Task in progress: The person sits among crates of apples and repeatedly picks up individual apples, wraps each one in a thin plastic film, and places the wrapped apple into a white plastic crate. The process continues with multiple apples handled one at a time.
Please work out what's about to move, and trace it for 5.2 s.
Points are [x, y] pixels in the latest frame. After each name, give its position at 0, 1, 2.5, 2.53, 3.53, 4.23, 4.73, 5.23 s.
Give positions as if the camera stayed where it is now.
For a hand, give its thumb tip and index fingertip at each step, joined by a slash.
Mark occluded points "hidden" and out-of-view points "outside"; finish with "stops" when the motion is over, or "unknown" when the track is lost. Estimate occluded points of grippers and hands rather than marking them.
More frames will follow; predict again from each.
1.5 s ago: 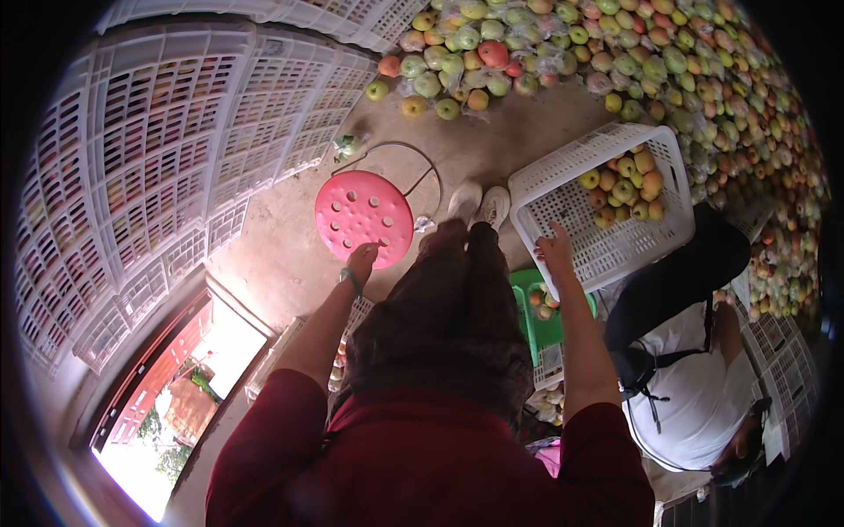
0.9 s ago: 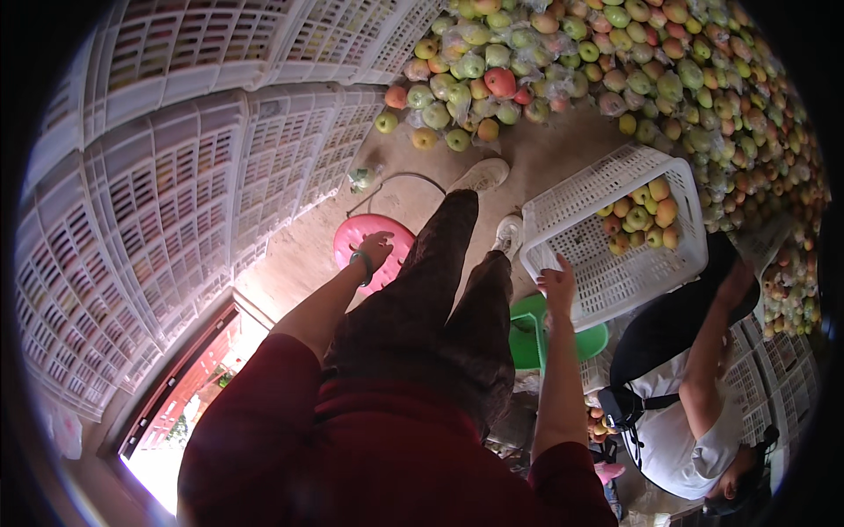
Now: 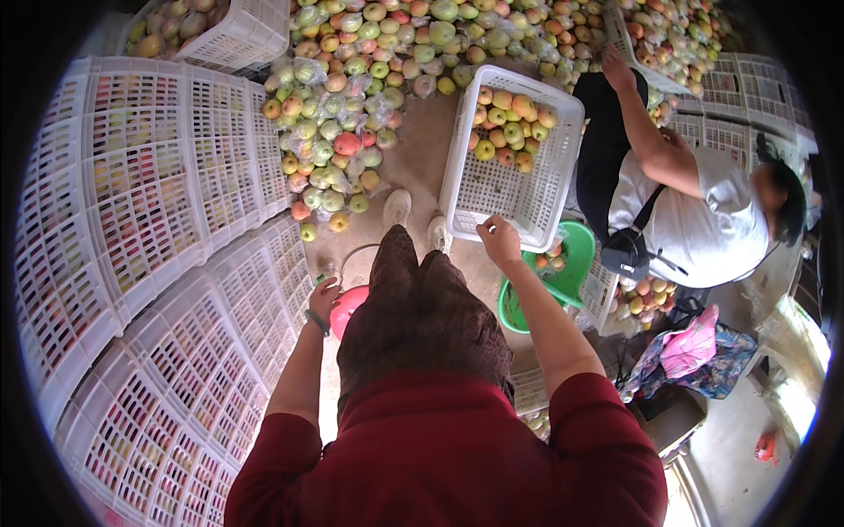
left hand: [337, 287]/[334, 279] [337, 274]/[342, 262] [358, 318]/[358, 312] [359, 318]/[359, 313] [342, 256]/[344, 252] [322, 260]/[310, 265] [317, 222]/[298, 240] [299, 248]/[313, 233]
right hand: [477, 226]/[485, 231] [439, 318]/[439, 316] [454, 343]/[454, 342] [455, 342]/[455, 340] [493, 279]/[490, 275] [487, 276]/[485, 261] [500, 284]/[506, 272] [479, 264]/[478, 250]

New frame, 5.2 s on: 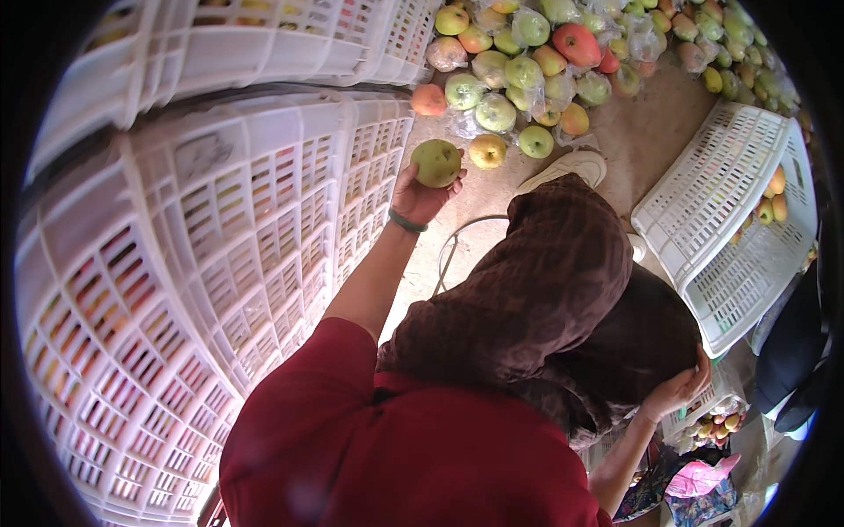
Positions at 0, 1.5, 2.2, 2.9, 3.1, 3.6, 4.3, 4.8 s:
green apple: [437, 162] [644, 396] [728, 339] [740, 247] [737, 238] [707, 225] hidden hidden
left hand: [412, 162]/[445, 146] [649, 345]/[683, 272] [710, 332]/[753, 278] [755, 205]/[749, 192] [755, 198]/[752, 191] [748, 269]/[746, 265] [729, 299]/[725, 295] [752, 336]/[753, 330]
right hand: [695, 368]/[702, 346] [612, 351]/[691, 333] [691, 308]/[741, 302] [749, 258]/[739, 231] [747, 250]/[736, 224] [710, 219]/[710, 218] [676, 196]/[687, 197] [697, 216]/[702, 214]

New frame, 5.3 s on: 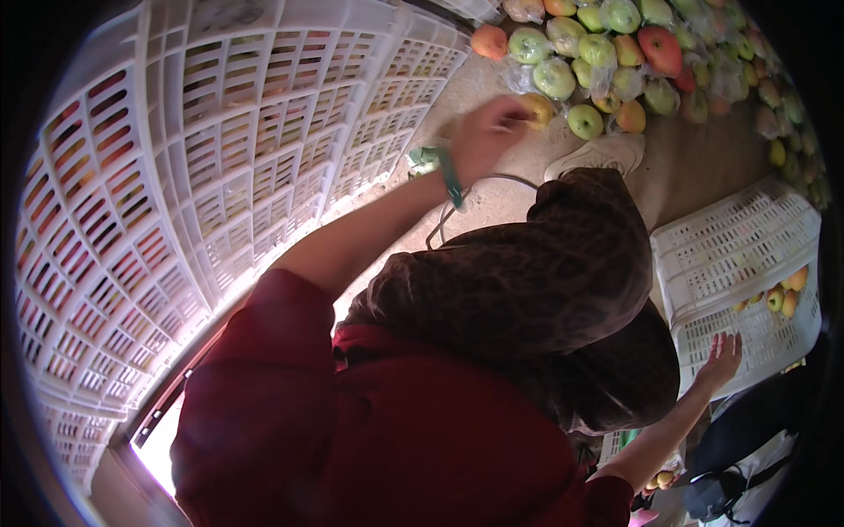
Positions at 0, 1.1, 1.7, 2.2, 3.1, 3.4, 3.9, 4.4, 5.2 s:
large green apple with a leaf: [422, 161] [445, 155] [399, 162] [345, 341] [434, 478] [488, 515] [472, 416] [445, 268] [527, 204]
thin clear plastic bag: [422, 158] [445, 148] [411, 130] [367, 271] [482, 433] [554, 477] [529, 350] [467, 201] [529, 170]
left hand: [536, 142]/[535, 132] [443, 151]/[446, 153] [393, 169]/[452, 104] [417, 290]/[461, 156] [523, 391]/[568, 272] [582, 437]/[646, 314] [573, 317]/[591, 194] [515, 209]/[523, 144] [547, 182]/[533, 130]
right hand: [732, 337]/[737, 332] [714, 336]/[725, 328] [549, 251]/[586, 207] [448, 284]/[485, 274] [558, 389]/[574, 415] [595, 403]/[617, 423] [613, 326]/[631, 340] [518, 214]/[555, 196] [562, 185]/[579, 183]

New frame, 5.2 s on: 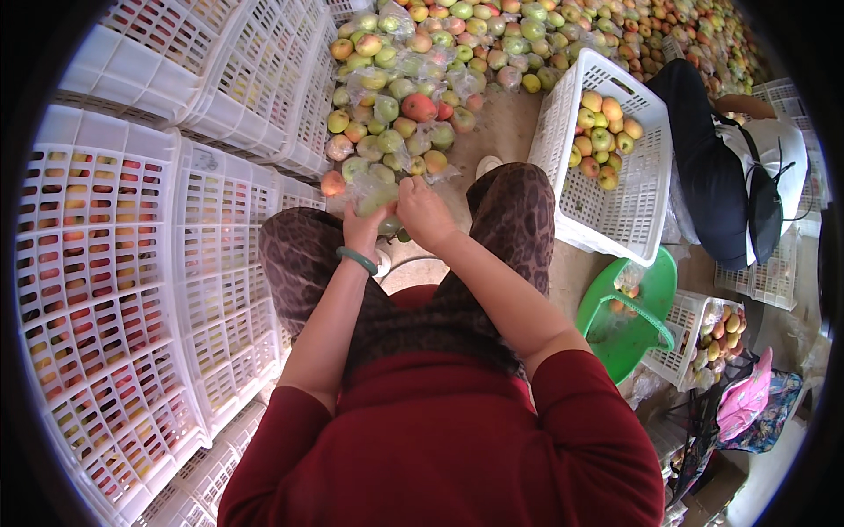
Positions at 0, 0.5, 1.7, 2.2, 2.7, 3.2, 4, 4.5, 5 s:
large green apple with a leaf: [378, 204] [396, 214] [400, 217] [404, 213] [408, 205] [430, 193] [423, 203] stops
thin clear plastic bag: [372, 195] [399, 198] [396, 198] [400, 195] [390, 191] [372, 177] [355, 164] [369, 163] [377, 167]
left hand: [392, 204]/[371, 191] [375, 210]/[397, 195] [375, 201]/[386, 194] [392, 196]/[394, 197] [381, 192]/[385, 191] [334, 184]/[346, 172] [306, 145]/[306, 151] [381, 186]/[370, 169] [362, 165]/[361, 176]
right hand: [402, 201]/[407, 192] [429, 190]/[435, 189] [402, 210]/[412, 190] [391, 234]/[404, 192] [396, 219]/[406, 187] [453, 164]/[420, 166] [446, 167]/[407, 179] [444, 168]/[407, 176] [438, 177]/[407, 180]

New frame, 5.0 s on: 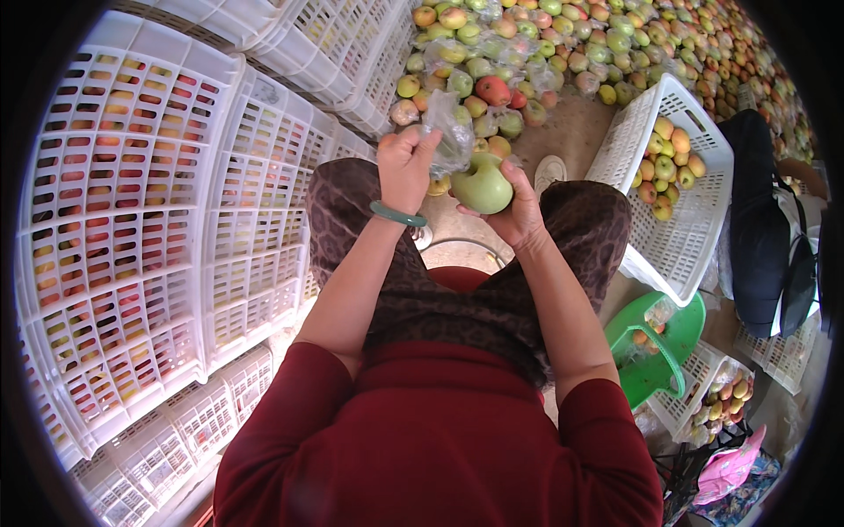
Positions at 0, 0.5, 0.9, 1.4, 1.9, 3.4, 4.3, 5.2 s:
large green apple with a leaf: [483, 184] [494, 186] [500, 176] [468, 185] [604, 139] [631, 213] hidden hidden
thin clear plastic bag: [447, 134] [375, 118] [428, 153] [465, 239] [534, 157] [444, 218] [451, 202] [345, 184]
left hand: [432, 128]/[428, 141] [319, 89]/[328, 105] [422, 141]/[416, 130] [442, 161]/[468, 169] [528, 107]/[533, 111] [441, 195]/[444, 196] [449, 176]/[452, 170] [314, 163]/[316, 154]
right hand: [507, 159]/[474, 156] [521, 161]/[487, 158] [534, 154]/[498, 149] [464, 193]/[482, 157] [588, 152]/[618, 120] [624, 216]/[644, 215] [602, 161]/[602, 147] [502, 184]/[506, 165]

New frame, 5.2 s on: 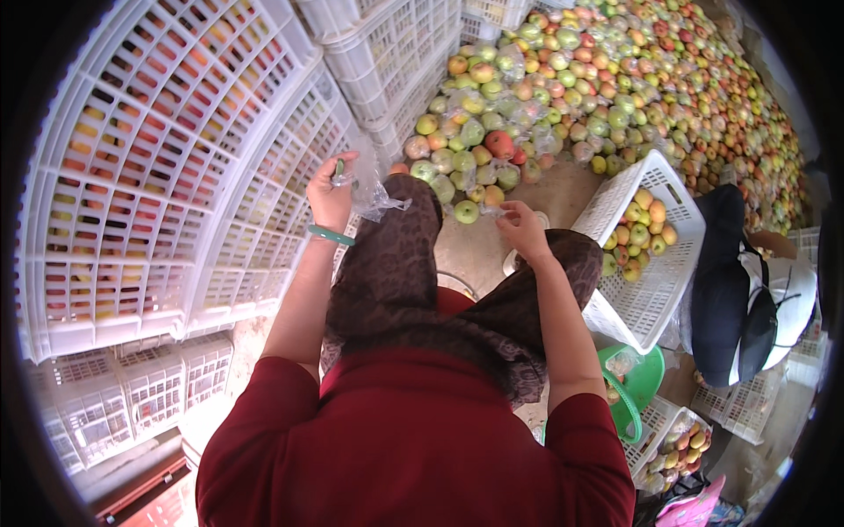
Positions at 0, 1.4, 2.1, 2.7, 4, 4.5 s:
green apple: [466, 211] [466, 211] [466, 211] [466, 211] [477, 190] [479, 176]
left hand: [348, 163]/[352, 155] [347, 306]/[347, 299] [321, 259]/[330, 253] [427, 117]/[434, 118] [441, 134]/[445, 136] [465, 204]/[445, 157]
right hand: [497, 222]/[503, 208] [489, 234]/[491, 225] [473, 245]/[474, 235] [467, 250]/[470, 240] [494, 184]/[474, 182] [513, 159]/[462, 158]

